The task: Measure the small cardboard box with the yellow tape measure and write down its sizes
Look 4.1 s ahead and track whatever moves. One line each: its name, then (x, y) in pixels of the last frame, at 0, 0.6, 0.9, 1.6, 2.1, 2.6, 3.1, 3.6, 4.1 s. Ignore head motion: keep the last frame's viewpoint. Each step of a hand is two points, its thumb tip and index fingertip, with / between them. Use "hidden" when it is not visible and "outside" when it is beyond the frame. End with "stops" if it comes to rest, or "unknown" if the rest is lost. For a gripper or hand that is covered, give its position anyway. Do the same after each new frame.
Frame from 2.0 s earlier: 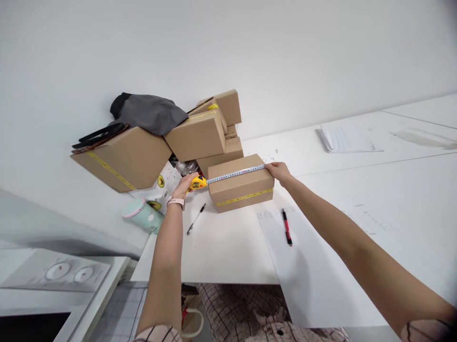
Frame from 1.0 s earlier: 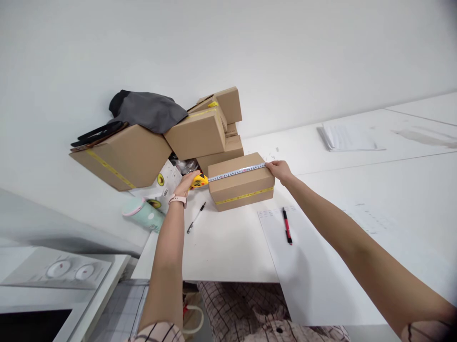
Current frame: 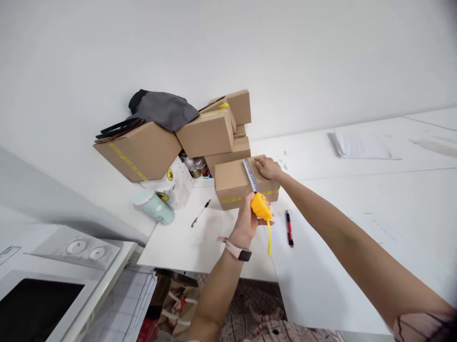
yellow tape measure: (261, 206) (259, 196) (263, 199) (250, 211) (218, 202) (258, 224) (262, 227) (263, 225) (259, 263)
small cardboard box with yellow tape: (246, 181) (246, 181) (246, 181) (246, 181) (253, 182) (252, 173) (251, 173) (252, 173) (245, 181)
left hand: (254, 191)/(265, 200) (253, 179)/(262, 190) (257, 183)/(266, 193) (246, 197)/(250, 199) (215, 191)/(219, 192) (257, 216)/(261, 210) (261, 217)/(263, 214) (262, 219)/(262, 214) (259, 260)/(263, 244)
right hand: (257, 162)/(254, 161) (255, 164)/(249, 160) (252, 161)/(245, 158) (261, 161)/(255, 155) (275, 173)/(277, 162) (271, 154)/(264, 152) (270, 158)/(256, 150) (268, 158)/(257, 150) (275, 182)/(266, 177)

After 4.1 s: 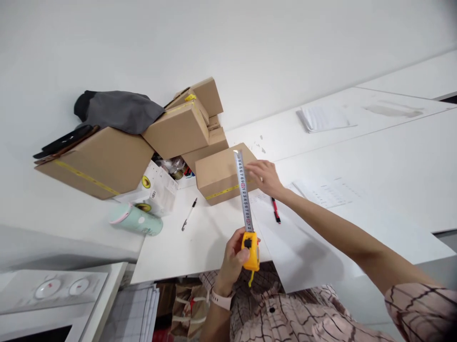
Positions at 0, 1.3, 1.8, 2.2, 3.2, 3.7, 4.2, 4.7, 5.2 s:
yellow tape measure: (250, 251) (232, 212) stops
red and black pen: (275, 208) (293, 199) (281, 190) stops
left hand: (250, 249)/(252, 231) (261, 220)/(257, 203) (288, 233)/(273, 210) (288, 232)/(272, 210) unknown
right hand: (253, 169)/(245, 165) (286, 196)/(287, 193) (265, 190)/(270, 195) (266, 195)/(274, 199) (268, 195)/(274, 198) (268, 195)/(275, 198) stops

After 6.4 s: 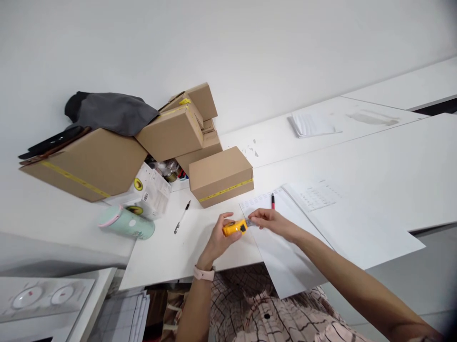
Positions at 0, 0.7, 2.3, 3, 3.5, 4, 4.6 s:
yellow tape measure: (235, 227) (178, 180) (195, 186) (284, 249) (276, 209) (257, 223) (202, 204)
small cardboard box with yellow tape: (221, 177) (221, 177) (239, 181) (238, 182) (238, 182) (238, 182) (243, 178)
left hand: (239, 231)/(232, 214) (175, 175)/(174, 178) unknown
right hand: (252, 216)/(250, 218) (241, 156)/(243, 154) (258, 160)/(263, 163) (235, 161)/(240, 161) (231, 157)/(234, 160) (245, 139)/(244, 142) (256, 152)/(258, 153)

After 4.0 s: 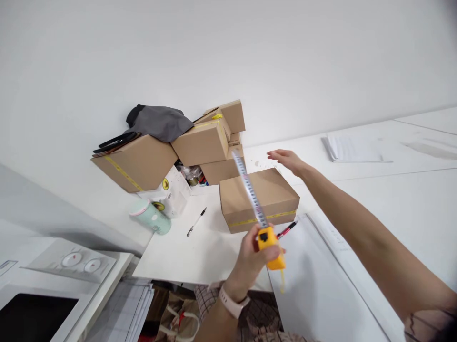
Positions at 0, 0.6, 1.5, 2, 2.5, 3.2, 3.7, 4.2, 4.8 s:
yellow tape measure: (271, 247) (218, 214) (280, 256) (280, 257) (271, 279) (273, 286) (245, 235) (242, 228) (238, 229)
small cardboard box with yellow tape: (258, 199) (262, 196) (253, 189) (253, 190) (247, 200) (243, 191) stops
red and black pen: (286, 231) (286, 231) (286, 231) (286, 231) (286, 231) (286, 231) (282, 232) (316, 211) (295, 214)
left hand: (277, 246)/(270, 228) (216, 212)/(218, 205) (287, 252)/(284, 241) (290, 253)/(284, 241) (287, 305)/(277, 265) (287, 312)/(266, 251) (250, 245)/(243, 216) (246, 235)/(245, 219) (291, 247)/(287, 232)
right hand: (269, 156)/(268, 159) (280, 172)/(282, 173) (269, 165)/(255, 164) (266, 165)/(255, 164) (259, 189)/(262, 179) (301, 225)/(291, 221) (295, 225)/(291, 226) (298, 216)/(300, 217) (282, 216)/(286, 220)

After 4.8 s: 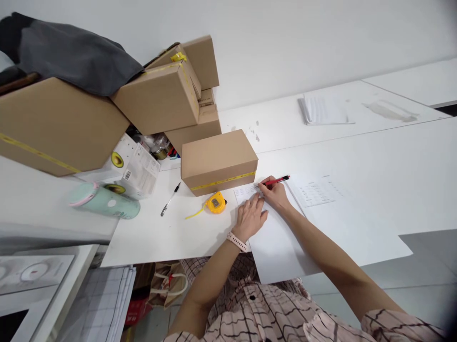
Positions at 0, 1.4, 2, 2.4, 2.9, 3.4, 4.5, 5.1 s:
red and black pen: (274, 181) (273, 183) (273, 183) (276, 182) (276, 182) (276, 182) (279, 184) (278, 209)
left hand: (267, 212)/(263, 199) (265, 211)/(263, 200) (265, 211)/(263, 200) (265, 211)/(263, 200) (265, 210)/(263, 200) (265, 211)/(263, 200) (265, 211)/(264, 200) (227, 210)/(220, 196)
right hand: (260, 184)/(263, 187) (261, 185)/(266, 189) (262, 186)/(266, 189) (263, 185)/(268, 189) (263, 185)/(268, 189) (262, 185)/(268, 189) (267, 183)/(268, 185) (270, 193)/(263, 191)

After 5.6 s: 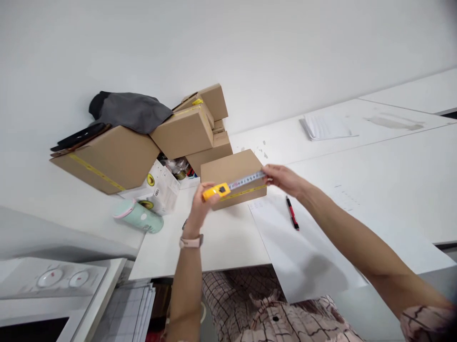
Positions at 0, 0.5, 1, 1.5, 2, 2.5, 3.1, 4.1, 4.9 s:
yellow tape measure: (216, 192) (188, 179) (188, 180) (210, 216) (251, 205) (257, 209) (207, 213) (244, 213) (253, 216)
small cardboard box with yellow tape: (233, 179) (233, 179) (233, 179) (233, 179) (233, 179) (233, 179) (232, 180) (230, 164) (231, 165)
left hand: (224, 198)/(220, 188) (188, 175)/(186, 175) (187, 176)/(189, 175) (215, 222)/(219, 206) (246, 191)/(253, 196) (250, 194)/(258, 198) (211, 209)/(205, 205) (249, 210)/(247, 204) (260, 214)/(255, 206)
right hand: (258, 174)/(262, 182) (254, 158)/(260, 162) (252, 160)/(260, 165) (254, 145)/(258, 152) (233, 153)/(229, 152) (234, 159)/(227, 156) (264, 168)/(260, 165) (244, 142)/(234, 136) (243, 145)/(232, 142)

